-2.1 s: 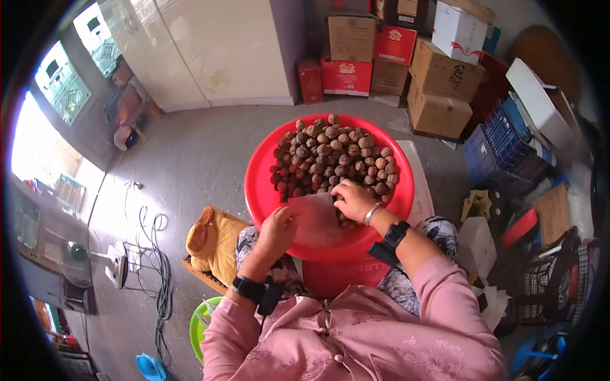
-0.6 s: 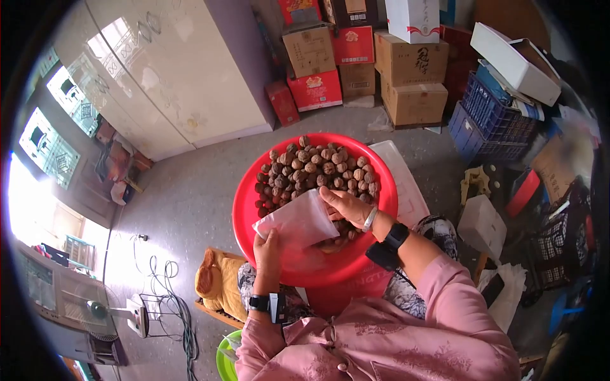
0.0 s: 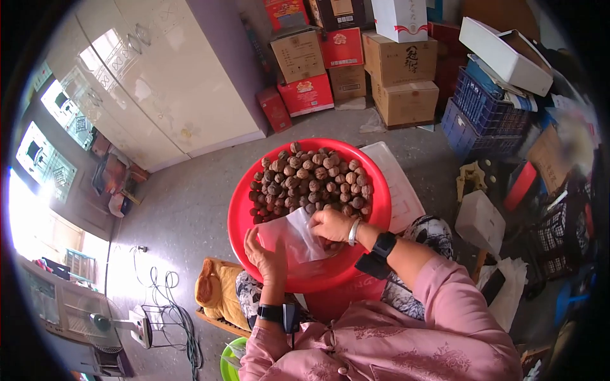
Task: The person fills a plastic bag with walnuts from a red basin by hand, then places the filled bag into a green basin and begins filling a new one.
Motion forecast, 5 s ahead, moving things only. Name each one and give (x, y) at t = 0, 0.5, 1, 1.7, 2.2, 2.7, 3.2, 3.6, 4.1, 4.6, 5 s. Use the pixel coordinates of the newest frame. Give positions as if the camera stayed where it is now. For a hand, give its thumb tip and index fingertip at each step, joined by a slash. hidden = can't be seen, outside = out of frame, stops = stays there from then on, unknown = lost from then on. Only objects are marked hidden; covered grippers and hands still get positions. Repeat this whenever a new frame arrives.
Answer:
translucent plastic bag: (290, 240) (303, 245) (302, 248) (301, 251) (296, 258) (296, 255) (295, 254) (291, 250) stops
brown walnut: hidden hidden hidden (332, 208) (297, 243) hidden hidden hidden hidden hidden hidden
left hand: (274, 237)/(253, 232) (293, 244)/(289, 232) (288, 244)/(290, 236) (289, 243)/(291, 236) (286, 245)/(289, 235) (283, 249)/(288, 240) (276, 249)/(281, 239) (272, 247)/(276, 237) (277, 244)/(281, 236) (278, 243)/(282, 235) (279, 242)/(276, 231)
right hand: (312, 229)/(311, 227) (316, 234)/(316, 233) (344, 206)/(344, 204) (334, 211)/(335, 199) (303, 246)/(295, 233) (304, 246)/(295, 235) (303, 238)/(296, 237) (323, 198)/(323, 195) (325, 213)/(328, 205) (319, 212)/(321, 201) (315, 214)/(314, 200)

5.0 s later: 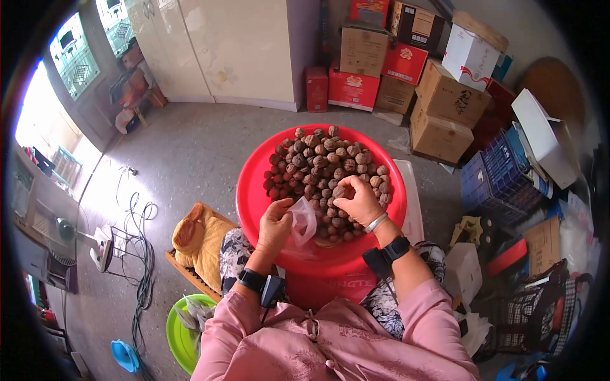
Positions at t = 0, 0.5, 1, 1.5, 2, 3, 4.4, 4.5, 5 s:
brown walnut: (339, 192) (327, 197) hidden hidden hidden hidden hidden hidden hidden
right hand: (337, 200)/(341, 186) (327, 203)/(330, 190) (331, 193)/(337, 185) (336, 205)/(333, 196) (335, 200)/(333, 198) (331, 203)/(327, 190) (339, 190)/(344, 188) (336, 198)/(342, 196) (332, 214)/(337, 203)

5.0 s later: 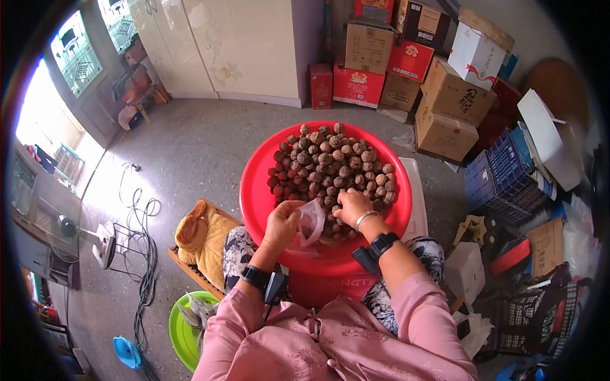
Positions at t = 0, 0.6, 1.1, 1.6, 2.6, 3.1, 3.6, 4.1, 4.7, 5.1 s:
light brown walnut: hidden hidden (332, 198) (339, 194) (334, 199) (320, 216) (307, 231) stops
right hand: (337, 212)/(342, 201) (338, 211)/(339, 203) (333, 202)/(334, 194) (339, 199)/(340, 188) (337, 199)/(334, 194) (336, 197)/(339, 189) (349, 208)/(346, 201) (346, 208)/(343, 207) (347, 202)/(344, 202) (348, 204)/(346, 201)

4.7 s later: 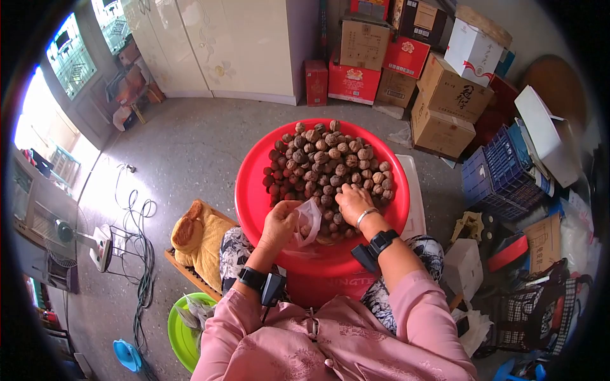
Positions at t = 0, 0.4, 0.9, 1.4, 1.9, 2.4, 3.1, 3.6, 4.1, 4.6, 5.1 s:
right hand: (344, 201)/(341, 201) (345, 203)/(343, 200) (337, 198)/(340, 186) (343, 195)/(345, 179) (329, 202)/(333, 193) (330, 204)/(334, 195) (342, 222)/(338, 210) (336, 219)/(336, 211) (330, 204)/(325, 193) (334, 209)/(328, 190) (345, 191)/(335, 185)

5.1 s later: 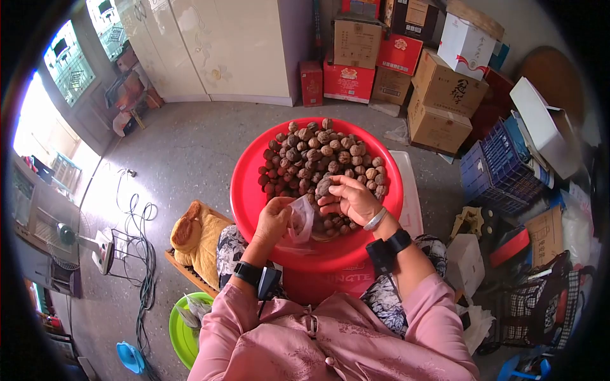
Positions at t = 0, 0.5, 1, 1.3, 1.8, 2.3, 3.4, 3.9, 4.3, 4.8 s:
right hand: (334, 185)/(325, 181) (338, 180)/(325, 179) (324, 186)/(327, 178) (317, 197)/(324, 189) (331, 231)/(327, 224) (336, 238)/(326, 229) (332, 241)/(328, 231) (332, 244)/(323, 236) (338, 250)/(328, 241) (327, 256)/(317, 251)

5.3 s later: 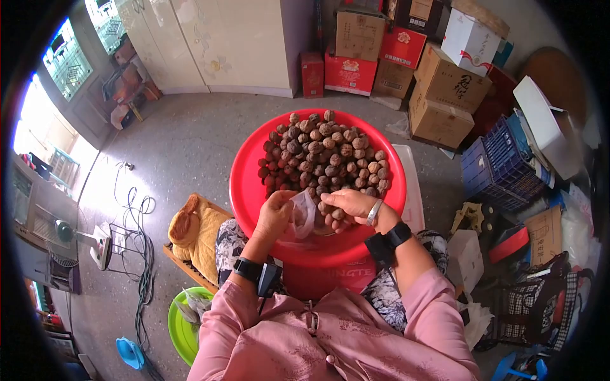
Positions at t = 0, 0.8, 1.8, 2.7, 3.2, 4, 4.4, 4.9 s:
handful of small walnuts: (334, 215) (330, 189) (329, 200) (327, 192) hidden hidden hidden hidden
right hand: (322, 198)/(326, 215) (323, 188)/(324, 183) (326, 203)/(321, 194) (320, 183)/(320, 182) (327, 216)/(323, 204) (320, 231)/(314, 220) (328, 245)/(317, 234) (323, 249)/(320, 239)

